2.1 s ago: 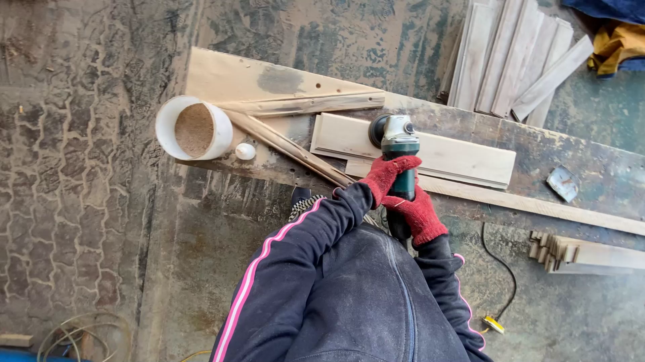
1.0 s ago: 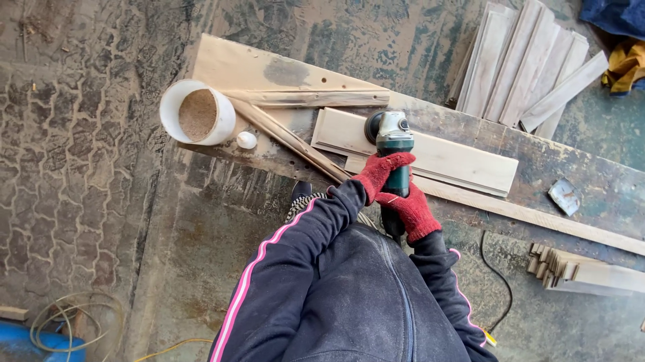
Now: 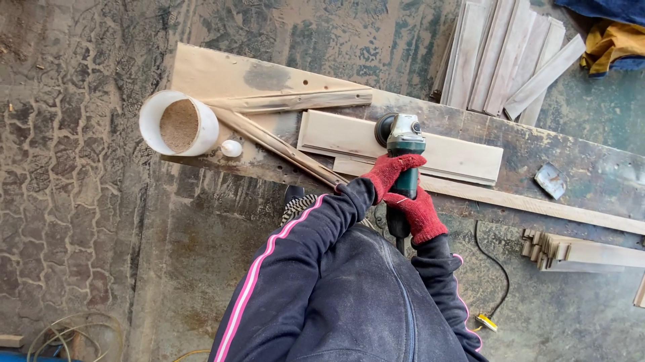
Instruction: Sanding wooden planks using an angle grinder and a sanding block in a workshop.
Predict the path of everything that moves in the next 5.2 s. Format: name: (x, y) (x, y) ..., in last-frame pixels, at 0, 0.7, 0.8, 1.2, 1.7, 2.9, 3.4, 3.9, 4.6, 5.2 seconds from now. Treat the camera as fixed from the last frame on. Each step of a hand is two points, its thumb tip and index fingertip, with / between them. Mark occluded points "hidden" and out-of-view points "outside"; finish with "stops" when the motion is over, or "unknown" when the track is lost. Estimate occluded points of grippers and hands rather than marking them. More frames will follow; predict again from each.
green angle grinder: (405, 158) (351, 148) (359, 148) (357, 148) (385, 151) (354, 150) (349, 149) (421, 161) (382, 154) (347, 148)
left hand: (420, 160)/(412, 159) (367, 148)/(361, 148) (375, 147)/(368, 147) (373, 148)/(367, 148) (398, 152)/(390, 152) (368, 148)/(364, 150) (367, 147)/(361, 149) (435, 164)/(426, 162) (396, 155)/(389, 155) (368, 148)/(360, 150)
right hand: (378, 197)/(393, 196) (333, 194)/(351, 186) (340, 193)/(358, 185) (336, 193)/(355, 186) (362, 191)/(378, 189) (334, 193)/(353, 189) (329, 192)/(348, 185) (391, 197)/(404, 198) (360, 196)/(375, 192) (327, 193)/(346, 186)

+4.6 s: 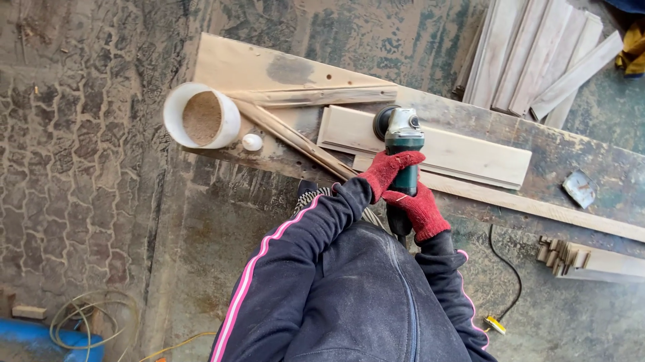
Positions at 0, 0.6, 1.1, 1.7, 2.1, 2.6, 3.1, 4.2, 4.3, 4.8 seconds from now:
green angle grinder: (404, 154) (369, 146) (363, 147) (445, 163) (455, 169) (465, 174) (439, 168) (469, 172) (456, 169) (382, 165)
left hand: (419, 156)/(411, 156) (391, 148)/(382, 148) (382, 145)/(374, 146) (464, 169)/(452, 167) (473, 176)/(459, 173) (484, 181)/(469, 177) (456, 176)/(444, 173) (489, 180)/(473, 173) (476, 176)/(462, 170) (406, 171)/(395, 165)
right hand: (379, 195)/(395, 192) (347, 191)/(365, 185) (347, 192)/(364, 183) (413, 200)/(426, 202) (422, 203)/(433, 205) (429, 205)/(440, 208) (411, 204)/(421, 205) (437, 206)/(445, 207) (425, 208)/(435, 206) (373, 213)/(383, 196)

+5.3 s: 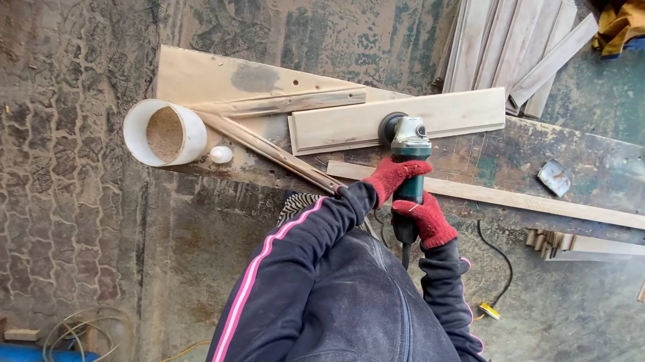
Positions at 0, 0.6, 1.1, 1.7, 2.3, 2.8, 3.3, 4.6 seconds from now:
green angle grinder: (409, 162) (396, 156) (347, 159) (370, 152) (369, 146) (445, 141) (384, 153) (578, 337)
pale grooved wooden plank: (397, 121) (397, 121) (397, 121) (397, 121) (397, 121) (397, 121) (397, 121) (456, 105)
left hand: (430, 168)/(419, 161) (413, 161)/(407, 156) (359, 167)/(363, 156) (390, 157)/(380, 152) (391, 149)/(380, 146) (470, 144)/(451, 142) (402, 156)/(402, 152) (444, 111)/(449, 92)
right hand: (384, 210)/(395, 203) (378, 202)/(389, 193) (342, 207)/(353, 192) (351, 199)/(363, 192) (357, 193)/(368, 182) (428, 188)/(438, 182) (373, 200)/(382, 189) (517, 336)/(537, 311)

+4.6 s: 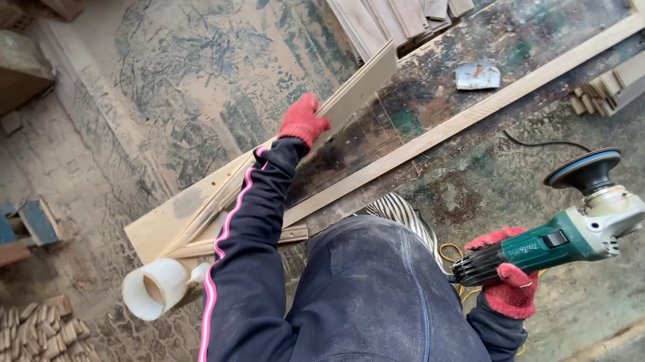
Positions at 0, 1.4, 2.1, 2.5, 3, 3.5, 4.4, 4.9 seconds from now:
green angle grinder: (559, 236) (564, 203) (499, 217) (560, 241) outside outside outside outside
pale grooved wooden plank: (322, 119) (339, 155) (334, 159) (385, 143) (455, 109) (466, 110) stops
small worn blue-white sanding block: (478, 75) (478, 75) (478, 75) (478, 75) (478, 75) (464, 73) outside outside
left hand: (325, 126)/(314, 112) (321, 183)/(321, 190) (315, 167)/(297, 163) (358, 131)/(333, 151) (417, 89)/(402, 103) (443, 70)/(439, 69) outside (492, 131)/(466, 89)
right hand: (503, 273)/(511, 234) (533, 256)/(522, 208) (472, 257)/(466, 220) (522, 274)/(522, 239) outside/(640, 225) outside outside outside

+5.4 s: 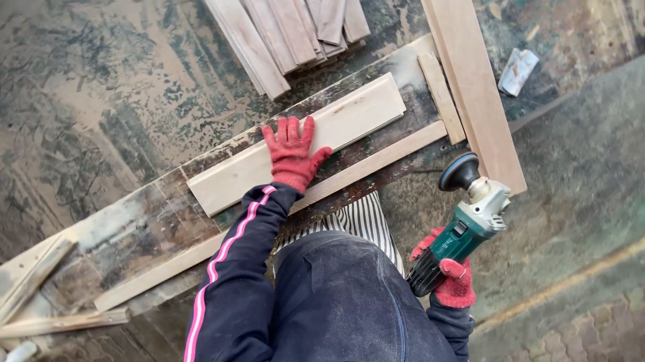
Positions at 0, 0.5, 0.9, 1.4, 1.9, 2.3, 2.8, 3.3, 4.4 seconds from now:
green angle grinder: (465, 227) (472, 218) (490, 206) (473, 195) (439, 168) (381, 151) (386, 135) (348, 149) (412, 111)
pale grooved wooden plank: (299, 144) (325, 145) (319, 137) (315, 129) (312, 130) (311, 134) (305, 133) stops
left hand: (332, 153)/(310, 120) (368, 147)/(350, 115) (338, 161)/(320, 124) (331, 155)/(321, 115) (271, 121)/(248, 109) (274, 127)/(256, 120) (271, 125)/(252, 118) stops
right hand: (446, 264)/(436, 231) (455, 253)/(443, 223) (482, 235)/(457, 212) (456, 231)/(443, 201) (421, 210)/(414, 180) (365, 192)/(375, 169) (366, 173)/(381, 154) (333, 189)/(347, 165) (392, 150)/(404, 133)

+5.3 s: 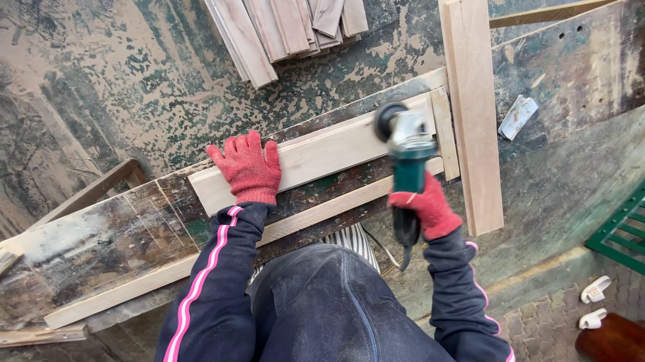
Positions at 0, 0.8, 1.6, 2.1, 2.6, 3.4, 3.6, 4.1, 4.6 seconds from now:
green angle grinder: (410, 161) (412, 167) (433, 168) (349, 201) (434, 146) (368, 173) (428, 152) (353, 192) (386, 166)
left hand: (272, 141)/(254, 132) (271, 140)/(254, 130) (273, 139)/(255, 130) (274, 138)/(257, 128) (274, 139)/(255, 129) (269, 141)/(247, 120) stops
right hand: (382, 200)/(397, 173) (386, 205)/(400, 181) (408, 204)/(419, 184) (339, 243)/(351, 206) (409, 187)/(421, 166) (348, 215)/(361, 182) (405, 189)/(415, 169) (336, 236)/(349, 201) (363, 210)/(378, 184)

